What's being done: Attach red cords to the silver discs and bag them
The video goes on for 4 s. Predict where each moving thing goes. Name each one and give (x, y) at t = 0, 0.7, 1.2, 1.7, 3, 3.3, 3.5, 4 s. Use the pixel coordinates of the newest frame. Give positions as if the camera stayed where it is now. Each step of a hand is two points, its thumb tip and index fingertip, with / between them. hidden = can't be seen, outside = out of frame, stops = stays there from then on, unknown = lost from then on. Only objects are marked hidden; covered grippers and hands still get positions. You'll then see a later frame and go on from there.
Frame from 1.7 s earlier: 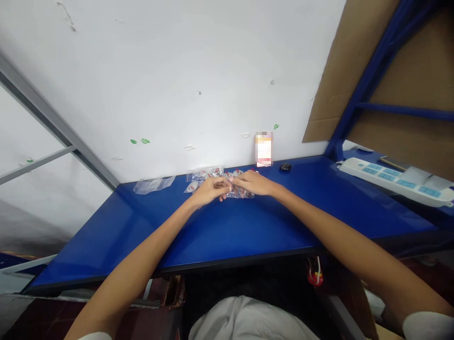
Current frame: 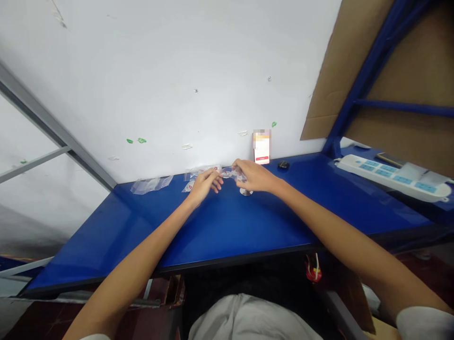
small clear plastic bag: (233, 174) (237, 171) (235, 176) (232, 178) (232, 176) (234, 163) (243, 159) (241, 167)
left hand: (221, 172)/(223, 179) (223, 177)/(227, 172) (225, 174)/(228, 174) (212, 168)/(206, 174) (227, 176)/(227, 175) (214, 169)/(217, 167) (225, 180)/(229, 177) (242, 183)/(239, 178)
right hand: (239, 182)/(234, 171) (243, 181)/(240, 170) (242, 187)/(236, 174) (239, 189)/(234, 177) (232, 188)/(228, 176) (232, 172)/(237, 164) (236, 166)/(240, 160) (234, 175)/(237, 162)

